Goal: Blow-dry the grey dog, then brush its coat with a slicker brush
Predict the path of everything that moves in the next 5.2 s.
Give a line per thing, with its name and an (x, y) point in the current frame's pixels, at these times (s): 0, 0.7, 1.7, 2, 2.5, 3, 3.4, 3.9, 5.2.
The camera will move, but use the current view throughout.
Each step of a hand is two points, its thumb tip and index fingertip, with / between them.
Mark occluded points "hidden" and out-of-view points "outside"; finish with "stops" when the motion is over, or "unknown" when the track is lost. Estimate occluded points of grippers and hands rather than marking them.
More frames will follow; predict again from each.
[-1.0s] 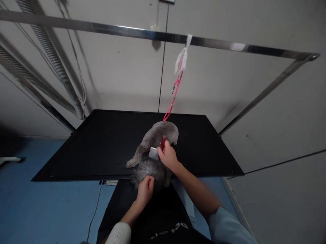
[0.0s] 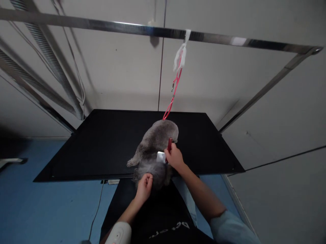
slicker brush with red handle: (164, 155) (154, 160) (155, 152) (155, 150) (153, 158) (154, 154) (156, 150) (152, 156) (152, 158)
left hand: (151, 176)/(151, 177) (152, 178)/(154, 177) (152, 175)/(155, 175) (152, 174)/(155, 171) (152, 174)/(155, 171) (152, 174)/(156, 171) (152, 174)/(155, 171) (152, 175)/(156, 171) (158, 175)/(160, 169)
right hand: (163, 151)/(165, 149) (156, 150)/(158, 147) (159, 150)/(159, 149) (156, 146)/(157, 145) (156, 149)/(158, 148) stops

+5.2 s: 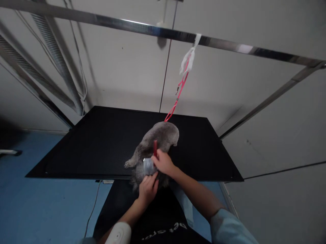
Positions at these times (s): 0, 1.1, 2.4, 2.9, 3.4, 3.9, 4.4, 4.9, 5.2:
slicker brush with red handle: (151, 162) (153, 161) (163, 152) (158, 161) (156, 166) (168, 161) (174, 161) (159, 170) (162, 169)
left hand: (156, 180)/(158, 174) (155, 182)/(158, 181) (152, 184)/(156, 181) (152, 184)/(156, 181) (150, 184)/(154, 182) (140, 176)/(143, 177) (150, 171)/(148, 165) (147, 164)/(148, 165) (150, 164)/(150, 164)
right hand: (156, 152)/(158, 153) (157, 154)/(159, 155) (161, 151)/(162, 152) (160, 155)/(163, 157) (162, 153)/(164, 154) (170, 156)/(169, 159) (174, 159)/(172, 160) (167, 162)/(167, 162) (166, 165)/(166, 165)

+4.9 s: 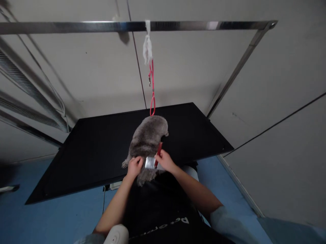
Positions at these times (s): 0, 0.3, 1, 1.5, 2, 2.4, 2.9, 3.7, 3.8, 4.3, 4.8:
slicker brush with red handle: (154, 161) (157, 158) (177, 153) (139, 197) (148, 182) (146, 193) (145, 179) (140, 202) (148, 168) (152, 194) (164, 154)
left hand: (142, 159)/(144, 160) (145, 158)/(146, 158) (148, 164)/(148, 158) (147, 160)/(145, 161) (147, 161)/(146, 161) (145, 161)/(144, 162) (143, 161)/(143, 162) (136, 163)/(138, 163) (135, 163)/(137, 163) (137, 160)/(138, 158) (147, 174)/(151, 172)
right hand: (160, 151)/(161, 151) (160, 154)/(160, 154) (176, 154)/(177, 154) (140, 207)/(136, 202) (145, 198)/(139, 198) (144, 207)/(138, 209) (144, 201)/(139, 203) (143, 201)/(140, 205) (144, 193)/(142, 198) (154, 208)/(150, 196) (167, 150)/(166, 152)

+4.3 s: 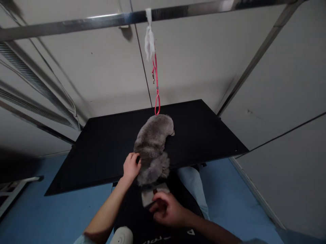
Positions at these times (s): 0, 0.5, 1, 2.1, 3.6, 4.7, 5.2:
slicker brush with red handle: (155, 195) (168, 154) (154, 160) (150, 160) (155, 163) (155, 149) (153, 151)
left hand: (141, 160)/(142, 157) (151, 174)/(155, 172) (136, 168)/(135, 177) (138, 167)/(138, 155) (138, 171)/(136, 158) stops
right hand: (157, 211)/(153, 198) (172, 150)/(170, 151) (162, 150)/(162, 150) (158, 147)/(158, 148) (160, 150)/(161, 151) (157, 145)/(158, 144) (156, 143)/(157, 143)

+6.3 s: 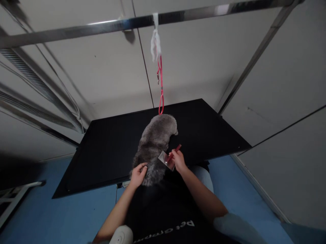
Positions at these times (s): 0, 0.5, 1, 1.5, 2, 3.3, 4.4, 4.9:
slicker brush with red handle: (168, 159) (163, 163) (169, 161) (174, 157) (176, 196) (165, 186) (156, 189) (159, 183)
left hand: (147, 167)/(148, 165) (148, 167)/(148, 164) (147, 167)/(149, 165) (146, 168)/(149, 164) (148, 164)/(147, 162) (143, 162)/(143, 162) (141, 165)/(141, 164) (141, 166)/(141, 166)
right hand: (169, 152)/(169, 155) (170, 149)/(170, 152) (174, 151)/(174, 154) (182, 164)/(178, 159) (179, 200)/(175, 201) (172, 193)/(169, 195) (162, 197)/(158, 198) (165, 200)/(156, 188)

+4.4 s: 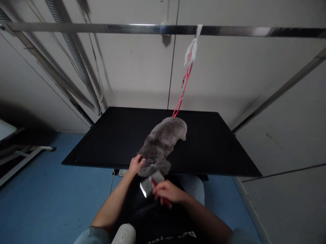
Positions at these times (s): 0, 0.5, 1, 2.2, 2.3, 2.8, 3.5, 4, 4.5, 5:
slicker brush with red handle: (153, 184) (158, 179) (177, 155) (171, 159) (165, 164) (161, 161) (173, 157) (167, 157) (179, 159) (170, 158)
left hand: (145, 158)/(145, 157) (145, 159)/(144, 159) (145, 161)/(144, 160) (148, 164)/(146, 163) (149, 166)/(147, 167) (150, 169)/(148, 173) (155, 171)/(152, 175) (153, 172)/(152, 170) (157, 167)/(159, 165) (156, 167)/(156, 161)
right hand: (158, 193)/(154, 194) (161, 197)/(155, 183) (173, 155)/(173, 156) (179, 156)/(179, 156) (177, 154)/(177, 154) (171, 151)/(173, 150) (175, 152)/(176, 152) (170, 153)/(171, 151) (184, 154)/(184, 154) (177, 150)/(178, 149)

